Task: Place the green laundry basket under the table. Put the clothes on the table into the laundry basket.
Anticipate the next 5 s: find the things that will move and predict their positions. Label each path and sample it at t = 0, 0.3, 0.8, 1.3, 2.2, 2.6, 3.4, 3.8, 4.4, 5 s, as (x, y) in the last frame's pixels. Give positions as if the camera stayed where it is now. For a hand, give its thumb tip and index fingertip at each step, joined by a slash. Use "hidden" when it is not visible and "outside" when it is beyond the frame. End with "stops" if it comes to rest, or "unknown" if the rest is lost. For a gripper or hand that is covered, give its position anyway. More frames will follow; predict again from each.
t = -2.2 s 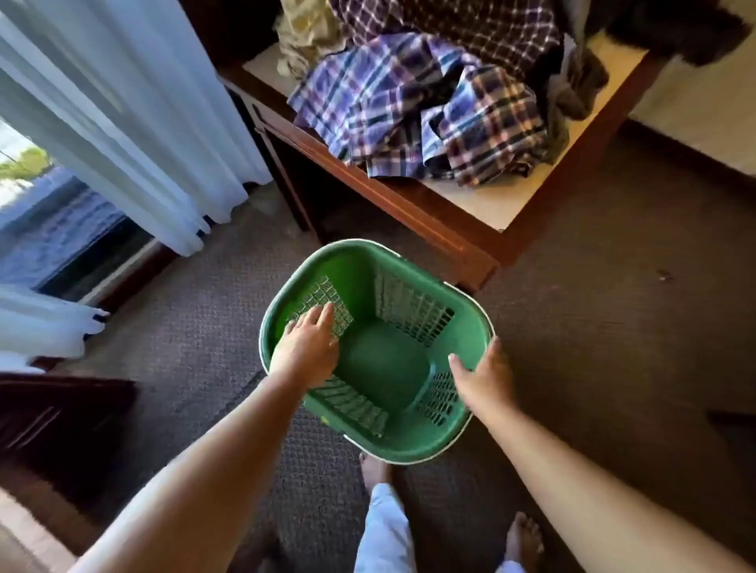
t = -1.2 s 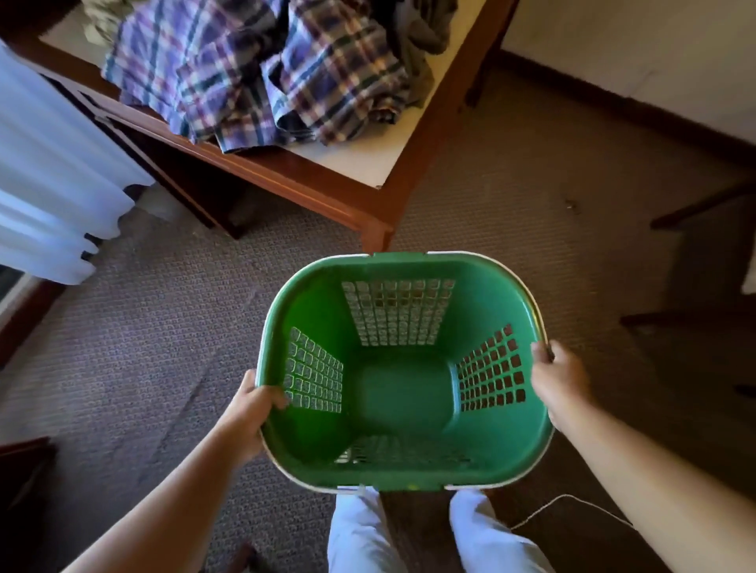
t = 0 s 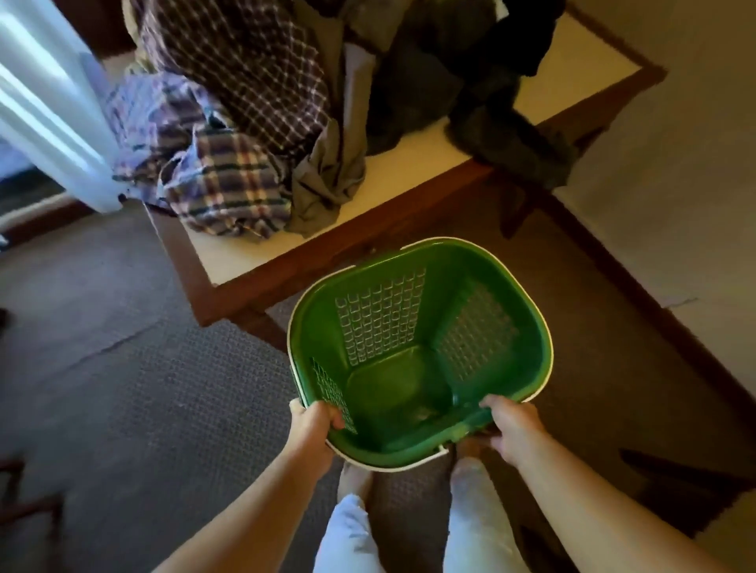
green laundry basket: (416, 352) (415, 335) (386, 328) (380, 343) stops
blue and purple plaid shirt: (198, 160) (198, 160) (198, 160) (198, 160) (198, 160) (198, 160) (254, 132) (242, 196) (203, 249) (246, 244)
dark brown checked shirt: (242, 65) (242, 65) (242, 65) (242, 65) (242, 65) (242, 65) (244, 4) outside (301, 92) (322, 136)
left hand: (335, 433)/(323, 405) (353, 416)/(337, 389) (329, 399)/(305, 389) (326, 424)/(287, 419) (364, 314)/(336, 265) (317, 165)/(268, 121) (274, 83)/(278, 91) (299, 179)/(230, 163) (283, 249)/(229, 221) (281, 235)/(267, 234)
right hand: (476, 408)/(488, 407) (470, 378)/(477, 376) (435, 362)/(437, 357) (436, 389)/(441, 389) (396, 343)/(394, 276) (362, 205)/(352, 147) (310, 119)/(286, 98) (299, 75)/(304, 83) (278, 125)/(247, 99) (336, 212)/(279, 163)

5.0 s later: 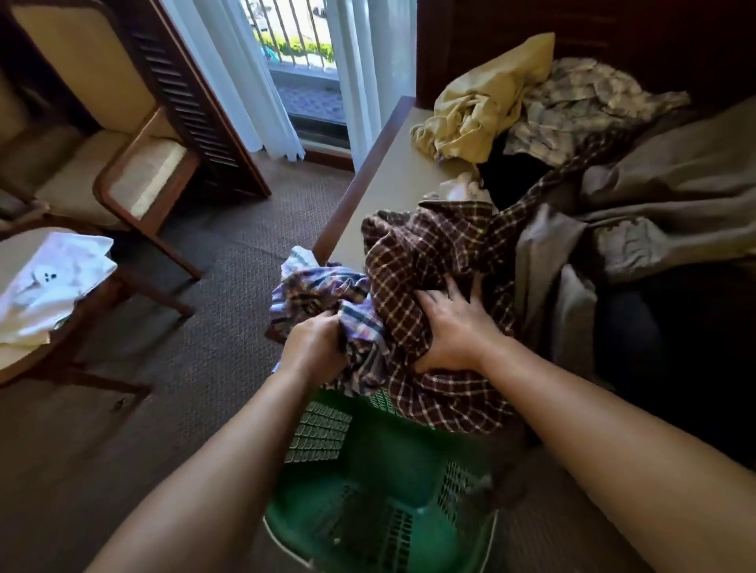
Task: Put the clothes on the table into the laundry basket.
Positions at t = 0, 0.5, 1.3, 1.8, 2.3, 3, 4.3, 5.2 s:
blue and purple plaid shirt: (331, 321) (318, 363) (338, 401) (354, 415) (381, 456) stops
dark brown checked shirt: (443, 313) (305, 515) outside outside outside outside hidden hidden
light grey plaid shirt: (585, 106) (585, 106) (585, 106) (585, 106) (585, 106) (585, 106) (575, 121) (568, 148)
grey-brown trousers: (644, 219) (644, 219) (644, 219) (644, 219) (644, 219) (644, 219) (542, 247) (551, 272)
left hand: (355, 341)/(350, 329) (281, 439)/(290, 424) (251, 502)/(273, 474) (269, 527)/(289, 491) (294, 521)/(312, 473) (372, 457)/(395, 410) (598, 142)/(592, 111) (596, 182)/(597, 174)
right hand: (410, 368)/(417, 286) (327, 487)/(351, 453) (379, 564)/(417, 568) (389, 567)/(409, 537) (361, 571)/(388, 531) (388, 499)/(424, 451) (620, 240)/(618, 206) (673, 246)/(687, 211)

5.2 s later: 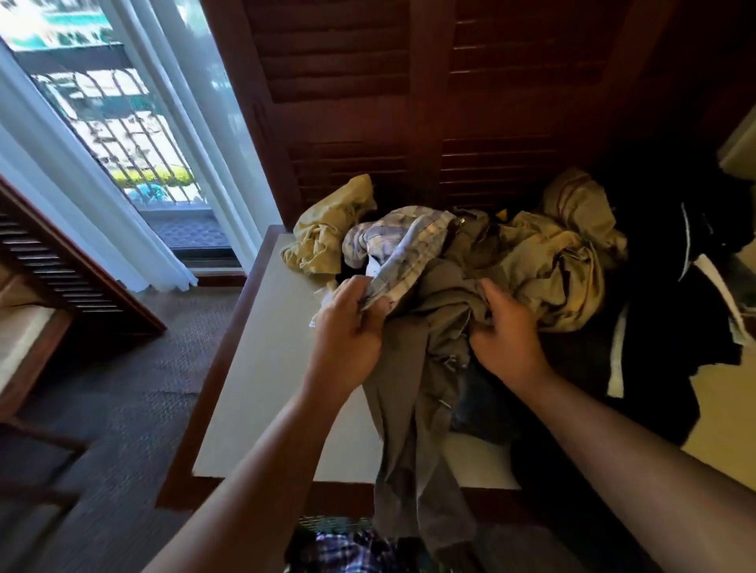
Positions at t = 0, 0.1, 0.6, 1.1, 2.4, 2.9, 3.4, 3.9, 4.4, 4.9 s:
light grey plaid shirt: (396, 250) (375, 276) (325, 388) (316, 398) (273, 483) (279, 465) (208, 433) (243, 570) outside outside
grey-brown trousers: (425, 343) (408, 393) (332, 553) (372, 455) outside outside hidden outside outside outside
left hand: (384, 297)/(386, 289) (359, 327)/(361, 309) (315, 420)/(303, 393) (345, 416)/(334, 392) (264, 514)/(241, 445) (285, 498)/(289, 453) (189, 528)/(186, 517) outside outside outside
right hand: (464, 318)/(462, 293) (446, 345)/(443, 316) (389, 460)/(388, 419) (390, 450)/(371, 382) (379, 510)/(367, 417) (378, 483)/(383, 470) outside outside outside outside

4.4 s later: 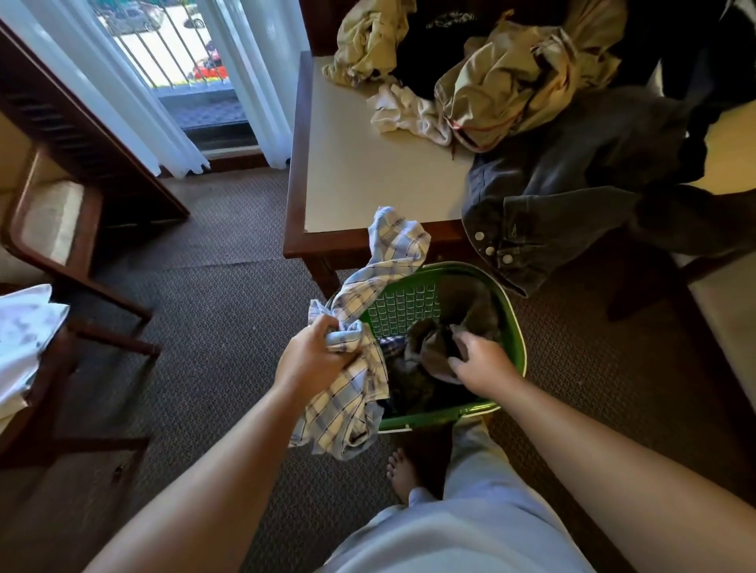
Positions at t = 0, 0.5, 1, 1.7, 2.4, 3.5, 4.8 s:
light grey plaid shirt: (352, 354) (365, 389) (417, 364) stops
grey-brown trousers: (443, 343) (454, 354) (454, 354) (454, 354) hidden hidden hidden
khaki garment with red trim: (514, 83) (514, 83) (514, 83) (514, 83) (514, 83) (531, 39) (513, 104)
left hand: (363, 349)/(343, 334) (398, 363)/(386, 329) (402, 321)/(398, 286) (430, 284)/(433, 244) (486, 135)/(480, 87) outside (554, 76)/(535, 32)
right hand: (450, 358)/(453, 337) (443, 353)/(445, 326) (447, 346)/(449, 321) (449, 292)/(452, 256) (528, 107)/(536, 69) (561, 24)/(552, 7) (545, 34)/(544, 34)

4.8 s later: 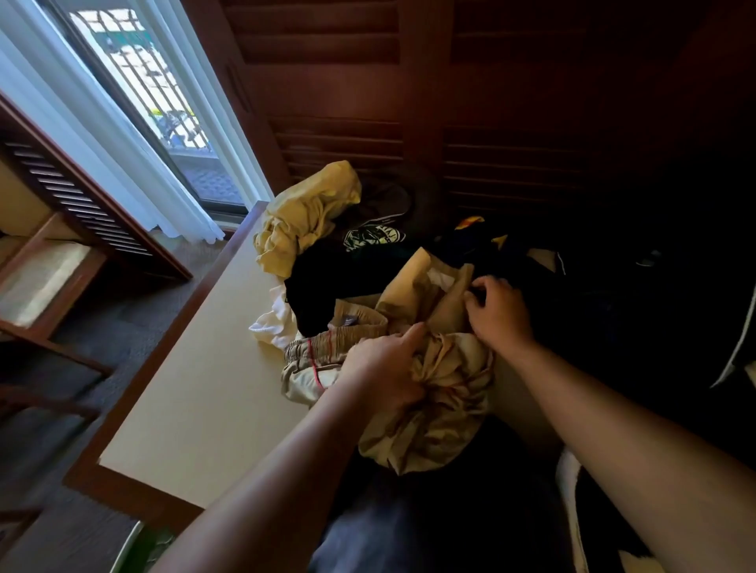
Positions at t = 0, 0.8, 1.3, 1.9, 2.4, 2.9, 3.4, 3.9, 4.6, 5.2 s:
khaki garment with red trim: (408, 366) (385, 380) (373, 368) (187, 454) outside outside outside outside stops
small navy blue cloth: (478, 242) (489, 287) (484, 344) (188, 494) outside hidden hidden hidden hidden hidden
dark grey buttoned jacket: (449, 520) (449, 520) (449, 520) (449, 520) (449, 520) (449, 520) (449, 520) (449, 520) (449, 520) (395, 498)
left hand: (426, 385)/(425, 312) (415, 403)/(393, 324) (350, 406)/(350, 361) outside/(8, 559) outside outside outside outside outside outside/(320, 565)
right hand: (467, 294)/(474, 286) (453, 337)/(461, 293) (465, 339)/(475, 351) (147, 446)/(156, 481) outside outside outside outside outside outside/(371, 500)

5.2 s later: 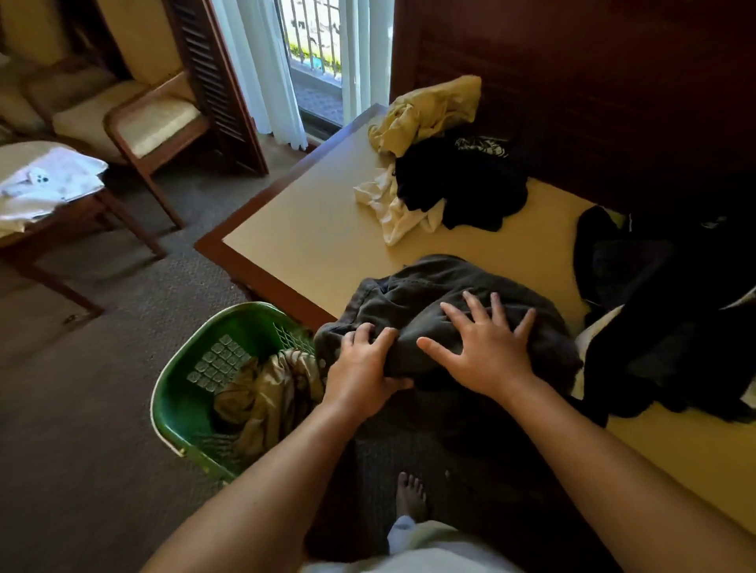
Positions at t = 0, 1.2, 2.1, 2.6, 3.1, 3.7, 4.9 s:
dark grey buttoned jacket: (443, 331) (288, 366) (224, 413) (228, 426) (251, 439) (289, 424) (243, 420)
left hand: (410, 383)/(394, 329) (195, 395)/(198, 377) (131, 414)/(152, 376) (172, 397)/(176, 361) (212, 456)/(218, 415) (264, 482)/(271, 441) (233, 440)/(205, 418)
right hand: (421, 341)/(445, 299) (310, 361)/(308, 334) (257, 416)/(266, 389) (253, 418)/(275, 377) (287, 441)/(299, 406) (338, 473)/(360, 460) (248, 411)/(249, 375)

